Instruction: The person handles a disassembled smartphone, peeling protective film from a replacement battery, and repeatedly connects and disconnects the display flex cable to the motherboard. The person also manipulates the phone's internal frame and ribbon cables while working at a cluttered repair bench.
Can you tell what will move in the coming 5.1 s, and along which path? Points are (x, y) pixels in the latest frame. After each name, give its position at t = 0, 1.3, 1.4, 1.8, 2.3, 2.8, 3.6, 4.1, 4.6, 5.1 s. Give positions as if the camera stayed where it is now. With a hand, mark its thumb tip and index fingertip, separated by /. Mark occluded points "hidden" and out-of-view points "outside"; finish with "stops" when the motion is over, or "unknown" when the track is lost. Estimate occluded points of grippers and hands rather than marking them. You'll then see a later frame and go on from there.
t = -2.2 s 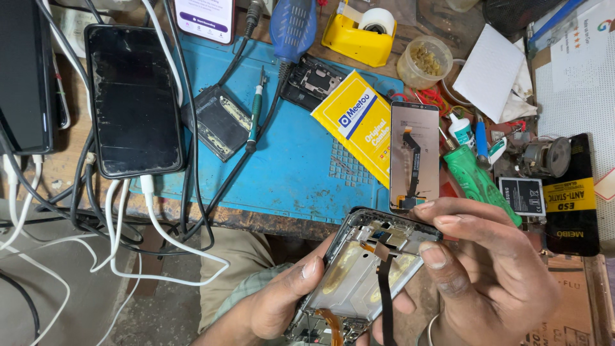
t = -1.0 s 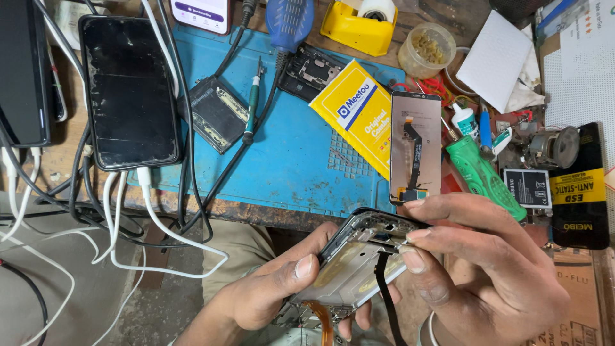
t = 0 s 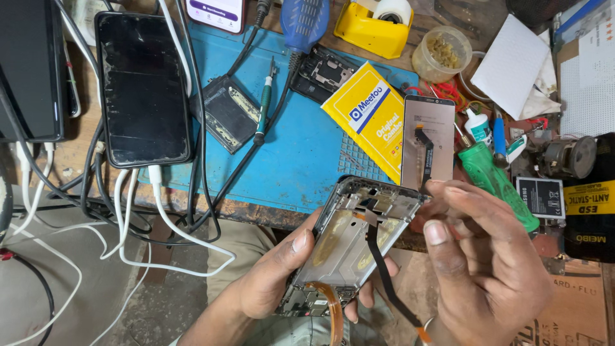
disassembled smartphone with ribbon cables: (348, 250) (350, 238) (356, 244) (364, 254) (364, 254) (362, 244) (357, 202) (364, 227) (344, 270) (325, 294)
left hand: (303, 229)/(369, 206) (312, 211)/(375, 213) (322, 219)/(379, 220) (329, 226)/(392, 229) (332, 227)/(392, 224) (322, 221)/(379, 227) (316, 193)/(392, 190) (333, 236)/(381, 186) (330, 234)/(376, 251) (331, 243)/(358, 301)
right hand: (437, 226)/(463, 195) (347, 256)/(410, 222) (361, 249)/(392, 222) (416, 222)/(433, 196) (418, 224)/(432, 196) (393, 301)/(413, 298) (405, 275)/(461, 222) (454, 262)/(475, 169) (401, 315)/(426, 194) (383, 313)/(341, 248)

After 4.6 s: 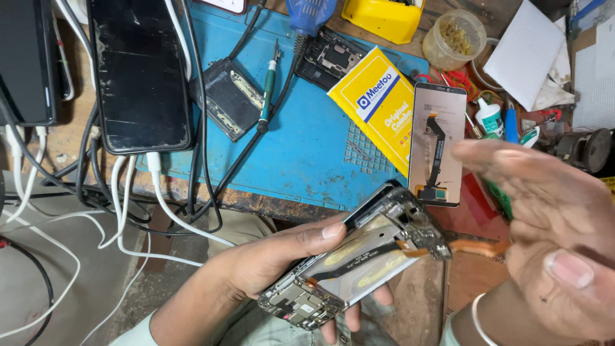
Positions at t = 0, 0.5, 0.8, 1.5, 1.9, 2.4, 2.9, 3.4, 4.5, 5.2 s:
disassembled smartphone with ribbon cables: (351, 259) (331, 283) (350, 261) (365, 185) (347, 184) (331, 183) (332, 191) (341, 202) stops
left hand: (338, 222)/(383, 242) (337, 232)/(363, 291) (278, 166)/(364, 233) (370, 241)/(342, 108) (360, 241)/(325, 103) (341, 241)/(315, 93) (321, 237)/(331, 104) (319, 223)/(347, 119) (317, 232)/(356, 131) (305, 224)/(374, 140)
right hand: (409, 307)/(443, 183) (388, 304)/(349, 237) (395, 289)/(416, 201) (390, 271)/(501, 121) (401, 270)/(524, 131) (436, 290)/(534, 130) (438, 246)/(468, 223) (444, 267)/(460, 219) (434, 298)/(450, 238) (417, 307)/(465, 249)

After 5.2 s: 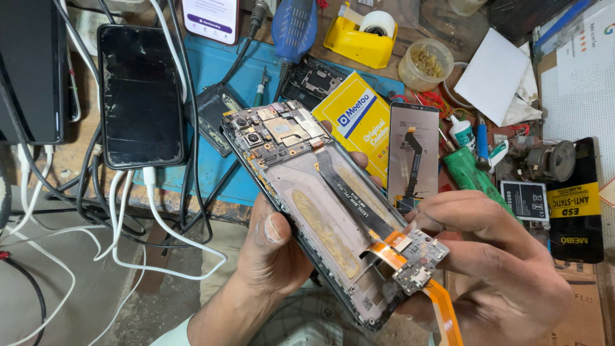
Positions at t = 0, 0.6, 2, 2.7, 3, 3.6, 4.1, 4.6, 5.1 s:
disassembled smartphone with ribbon cables: (319, 207) (324, 207) (332, 195) (317, 189) (315, 183) (322, 194) (330, 190) (339, 199) (330, 183)
left hand: (278, 221)/(347, 154) (278, 212)/(345, 149) (287, 194)/(350, 142) (279, 224)/(315, 127) (274, 222)/(311, 133) (290, 242)/(327, 140) (303, 232)/(333, 151) (308, 244)/(337, 109) (341, 249)/(315, 100)
right hand: (389, 303)/(428, 245) (397, 298)/(437, 235) (445, 258)/(450, 232) (446, 264)/(455, 225) (458, 269)/(459, 217) (474, 271)/(484, 236) (489, 279)/(486, 244) (500, 276)/(505, 240) (474, 288)/(484, 164)

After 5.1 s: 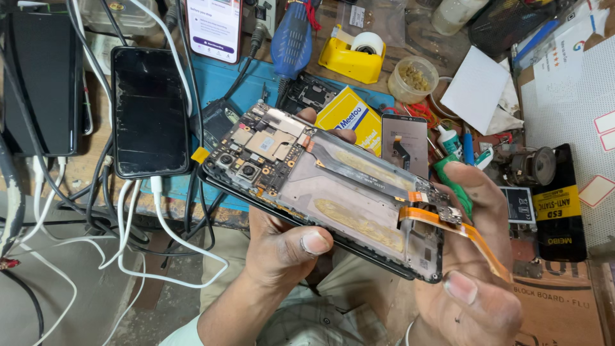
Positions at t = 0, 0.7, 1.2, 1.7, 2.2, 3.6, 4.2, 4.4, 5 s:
disassembled smartphone with ribbon cables: (325, 189) (329, 198) (326, 196) (327, 190) (332, 176) (339, 193) (329, 196) (328, 206) (316, 200)
left hand: (335, 240)/(310, 120) (335, 258)/(297, 124) (326, 250)/(302, 127) (316, 233)/(303, 131) (316, 230)/(316, 162) (295, 196)/(338, 151) (300, 212)/(330, 155) (305, 228)/(336, 150) (304, 227)/(320, 124)
right hand: (451, 274)/(457, 171) (453, 287)/(459, 181) (425, 286)/(484, 180) (436, 270)/(488, 188) (432, 272)/(496, 217) (435, 250)/(456, 194) (440, 257)/(442, 188) (443, 236)/(433, 168) (439, 246)/(447, 187)

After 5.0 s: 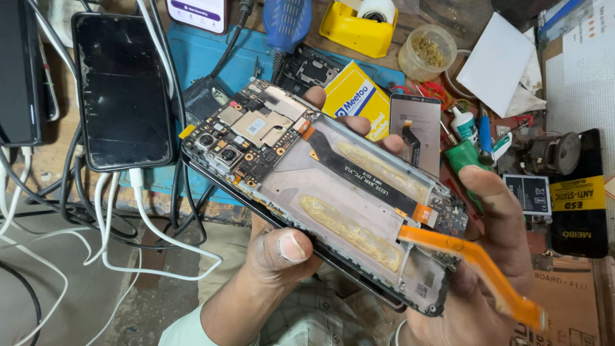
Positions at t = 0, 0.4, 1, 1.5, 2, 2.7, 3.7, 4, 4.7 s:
disassembled smartphone with ribbon cables: (317, 192) (305, 211) (331, 233) (332, 235) (333, 235) (314, 229) (331, 249) (331, 248) (316, 191)
left hand: (301, 236)/(322, 98) (275, 262)/(314, 106) (299, 264)/(359, 154) (302, 261)/(357, 157) (312, 265)/(353, 157) (290, 260)/(339, 147) (278, 298)/(379, 163) (286, 291)/(366, 161) (257, 198)/(327, 100)
right hand: (463, 249)/(472, 176) (450, 251)/(490, 173) (405, 318)/(437, 220) (383, 306)/(411, 254) (394, 303)/(432, 241) (398, 317)/(443, 238) (392, 168)/(378, 143) (391, 174)/(359, 153) (453, 261)/(474, 221)

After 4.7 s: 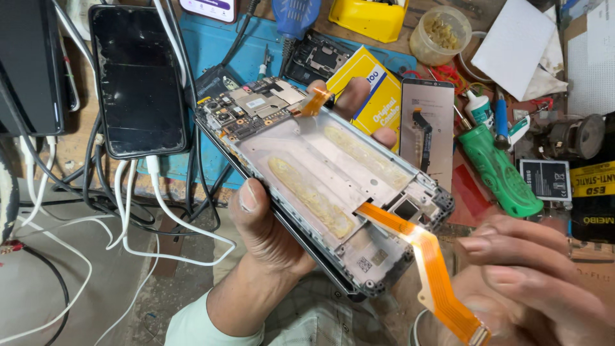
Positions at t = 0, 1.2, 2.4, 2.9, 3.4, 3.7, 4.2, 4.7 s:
disassembled smartphone with ribbon cables: (317, 183) (304, 223) (327, 170) (334, 176) (356, 154) (323, 144) (347, 136) (351, 136)
left hand: (253, 190)/(329, 87) (256, 311)/(302, 98) (341, 216)/(309, 88) (371, 197)/(379, 150) (345, 134)/(366, 126) (323, 110)/(353, 118) (338, 123)/(364, 116) (340, 119)/(363, 114)
right hand: (458, 254)/(482, 213) (422, 264)/(436, 207) (496, 249)/(483, 185) (401, 221)/(399, 120) (495, 138)/(427, 118) (514, 208)/(495, 186) (439, 205)/(439, 193) (448, 209)/(449, 195)

